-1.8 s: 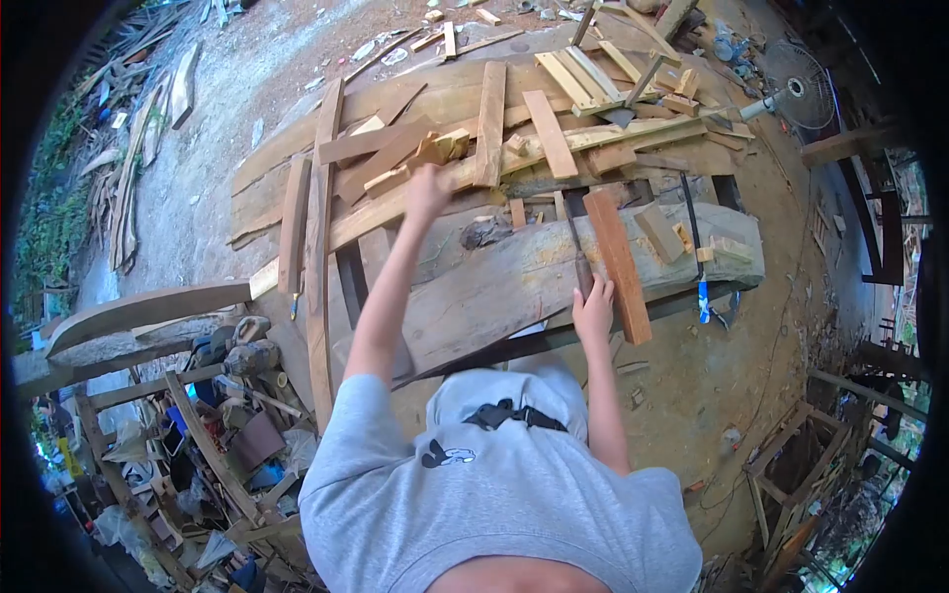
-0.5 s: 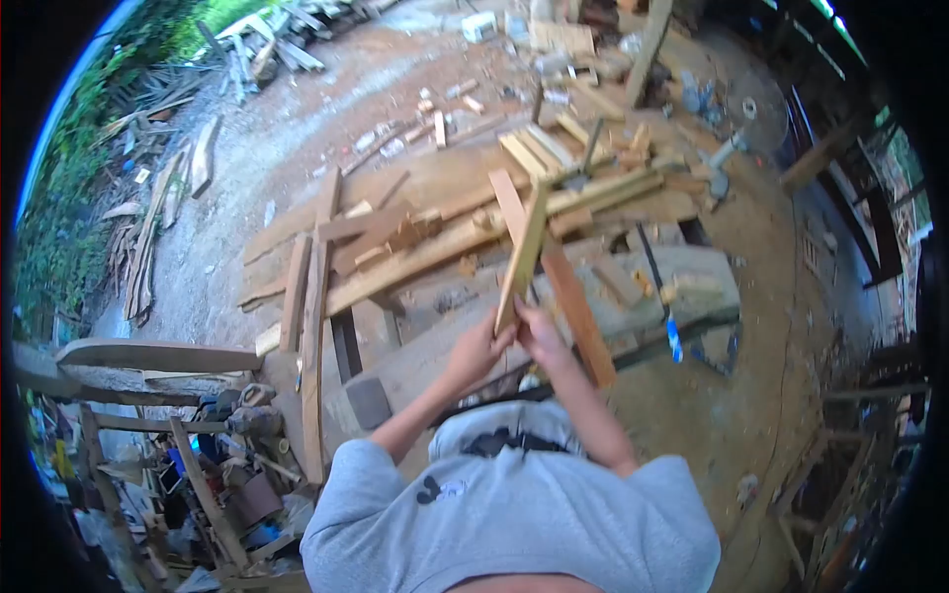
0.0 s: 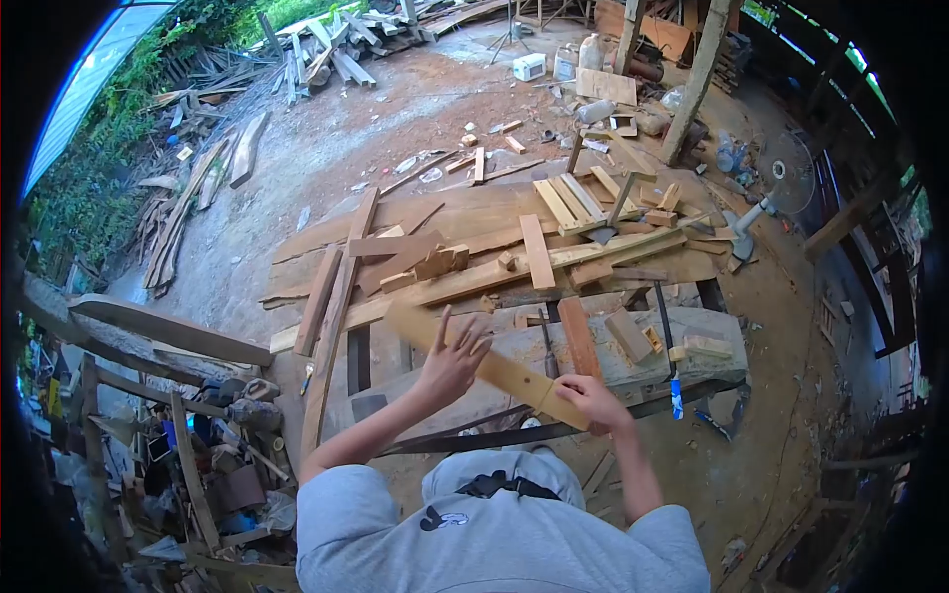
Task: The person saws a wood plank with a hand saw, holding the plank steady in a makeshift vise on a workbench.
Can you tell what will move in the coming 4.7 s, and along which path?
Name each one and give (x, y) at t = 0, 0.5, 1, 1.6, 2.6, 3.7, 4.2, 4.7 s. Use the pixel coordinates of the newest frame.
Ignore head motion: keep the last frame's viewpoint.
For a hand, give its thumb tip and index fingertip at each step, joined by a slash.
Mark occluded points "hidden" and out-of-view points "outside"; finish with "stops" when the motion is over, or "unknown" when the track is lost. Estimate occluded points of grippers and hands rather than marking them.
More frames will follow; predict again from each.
yellow wood plank: (489, 366) (485, 405) (441, 376) (423, 375) (515, 355) (513, 350) (504, 356) (504, 354)
blue-handled hand saw: (669, 350) (669, 350) (669, 350) (669, 350) (669, 350) (669, 365) (561, 357) (556, 360)
short grey-brown wood block: (629, 335) (630, 334) (520, 357) (498, 385) stops
dark metal chisel: (547, 347) (547, 347) (544, 350) (540, 353) (622, 346) (614, 368) stops
left hand: (475, 383)/(490, 343) (486, 430)/(469, 406) (437, 405)/(416, 383) (411, 400)/(392, 377) (513, 369)/(514, 342) (523, 364)/(523, 341) (523, 367)/(523, 344) (532, 362)/(528, 343)
right hand: (559, 390)/(555, 386) (616, 336)/(639, 319) (508, 363)/(518, 353) (508, 380)/(534, 363) (625, 374)/(634, 375) (658, 384)/(651, 381) (566, 400)/(566, 407) (558, 411)/(562, 415)

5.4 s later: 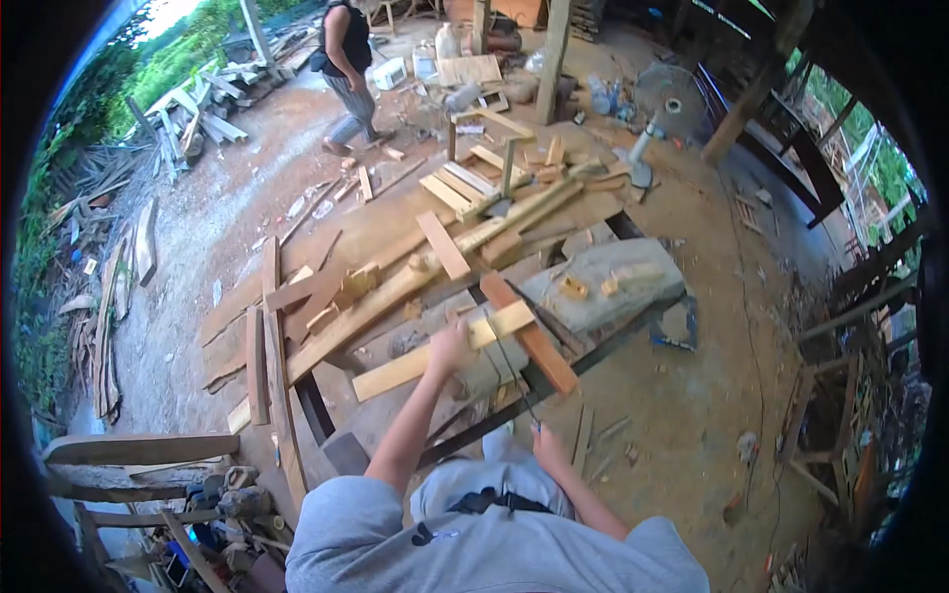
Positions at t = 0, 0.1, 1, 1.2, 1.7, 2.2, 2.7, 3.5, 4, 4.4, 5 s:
blue-handled hand saw: (513, 374) (514, 372) (510, 371) (514, 387) (514, 382) (511, 366) (520, 378) (505, 354) (498, 343) (515, 367) (529, 384)
left hand: (473, 348)/(463, 330) (473, 350)/(463, 331) (472, 352)/(462, 333) (480, 358)/(470, 339) (481, 363)/(468, 350) (477, 361)/(466, 356) (479, 363)/(470, 355) (474, 357)/(461, 332) (473, 357)/(462, 335) (475, 360)/(458, 335) (475, 351)/(477, 342)
right hand: (533, 428)/(536, 428) (534, 422)/(537, 420) (530, 433)/(537, 431) (534, 443)/(537, 444) (537, 445)/(539, 447) (524, 420)/(527, 420) (548, 439)/(552, 441) (533, 407)/(535, 405) (518, 392)/(522, 390) (540, 416)/(544, 417) (549, 431)/(553, 433)

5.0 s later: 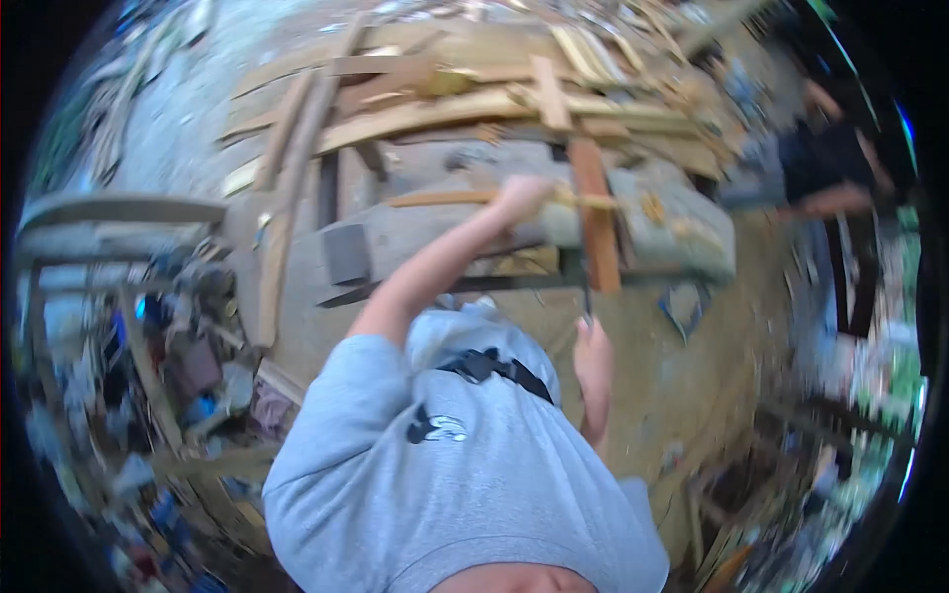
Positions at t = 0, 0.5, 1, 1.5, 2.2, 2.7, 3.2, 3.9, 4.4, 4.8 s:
yellow wood plank: (501, 197) (506, 199) (509, 203) (508, 202) (508, 216) (508, 216) (507, 215) (506, 208) stops
blue-handled hand saw: (583, 264) (584, 242) (579, 211) (576, 196) (581, 243) (579, 222) (578, 215) (575, 188) (573, 185) (575, 196)
right hand: (586, 321)/(583, 325) (590, 299)/(588, 304) (586, 274)/(584, 276) (581, 258)/(579, 260) (584, 303)/(584, 307) (590, 282)/(589, 285) (590, 272)/(589, 277) (587, 242)/(588, 249) (585, 240)/(585, 249) (580, 251)/(577, 259)

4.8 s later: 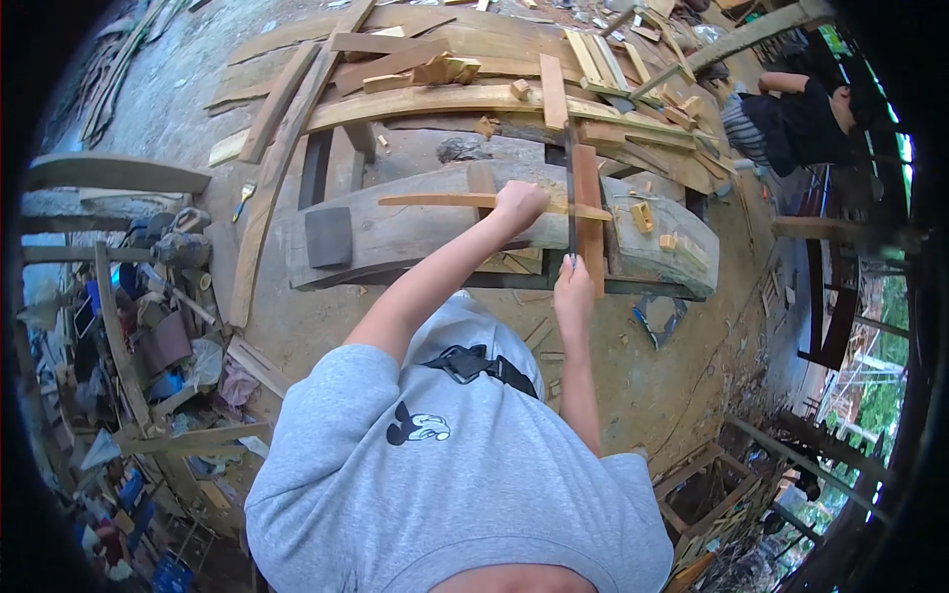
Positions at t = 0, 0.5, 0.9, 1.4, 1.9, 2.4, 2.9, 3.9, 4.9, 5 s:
yellow wood plank: (497, 202) (498, 192) (497, 183) (492, 195) (495, 186) (499, 178) (500, 175) (499, 176) (498, 197) (494, 204)
blue-handled hand saw: (571, 200) (570, 215) (565, 226) (560, 223) (562, 201) (566, 198) (567, 194) (568, 190) (564, 193) (559, 203)
left hand: (531, 202)/(529, 205) (529, 197)/(531, 194) (534, 204)/(553, 179) (531, 201)/(540, 181) (535, 200)/(535, 179) (540, 197)/(531, 189) (538, 194)/(532, 188) (534, 190)/(531, 186) (540, 219)/(534, 216) (538, 227)/(533, 225)
right hand: (570, 256)/(566, 263) (566, 276)/(563, 284) (559, 292)/(557, 294) (559, 288)/(556, 297) (561, 258)/(558, 269) (561, 258)/(559, 267) (559, 251)/(555, 264) (556, 247)/(552, 257) (562, 257)/(558, 270) (557, 264)/(554, 276)

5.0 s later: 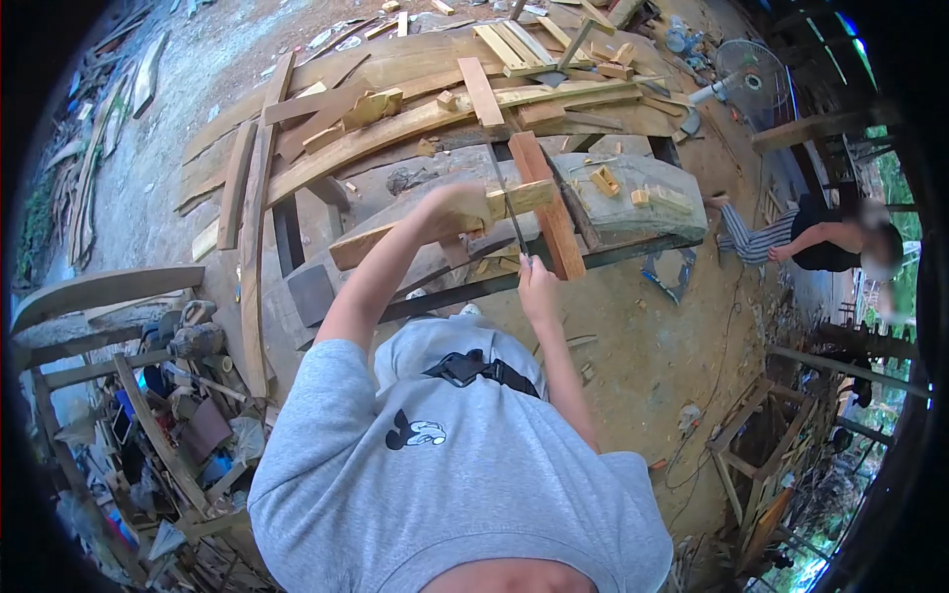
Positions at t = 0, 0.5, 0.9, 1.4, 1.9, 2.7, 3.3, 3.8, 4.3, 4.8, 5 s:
blue-handled hand saw: (507, 199) (505, 204) (507, 204) (558, 202) (521, 214) (529, 229) (531, 230) (535, 245) stops
left hand: (491, 228)/(487, 228) (487, 236)/(477, 224) (486, 241)/(478, 234) (486, 215)/(480, 209) (490, 221)/(490, 190) (491, 212)/(485, 204) stops
right hand: (523, 257)/(526, 269) (519, 268)/(518, 278) (519, 274)/(516, 279) (552, 272)/(545, 275) (531, 275)/(530, 281) (541, 292)/(541, 298) (544, 298)/(544, 302) (547, 307)/(546, 313) (549, 313)/(548, 319) (564, 318)/(564, 324) (564, 315)/(564, 321)

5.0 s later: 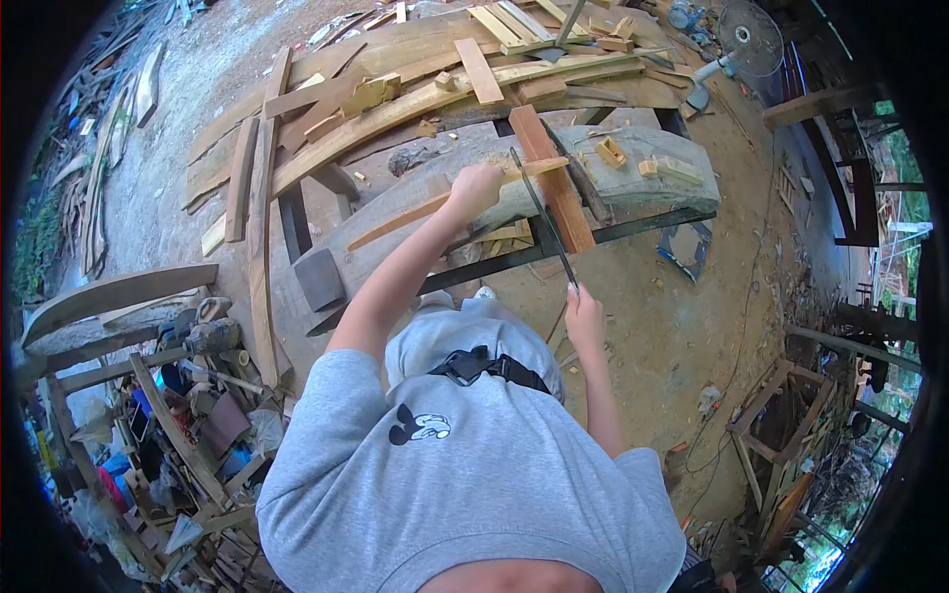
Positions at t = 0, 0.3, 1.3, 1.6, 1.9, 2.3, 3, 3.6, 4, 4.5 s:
blue-handled hand saw: (543, 222) (530, 192) (528, 183) (514, 155) (531, 204) (510, 144) (515, 145) (517, 161) (515, 158) (515, 137)
right hand: (573, 288)/(573, 294) (547, 253)/(548, 260) (548, 243)/(548, 250) (532, 211)/(533, 219) (551, 273)/(550, 279) (530, 204)/(530, 211) (525, 206)/(527, 214) (535, 223)/(535, 232) (528, 222)/(529, 232) (525, 200)/(526, 215)

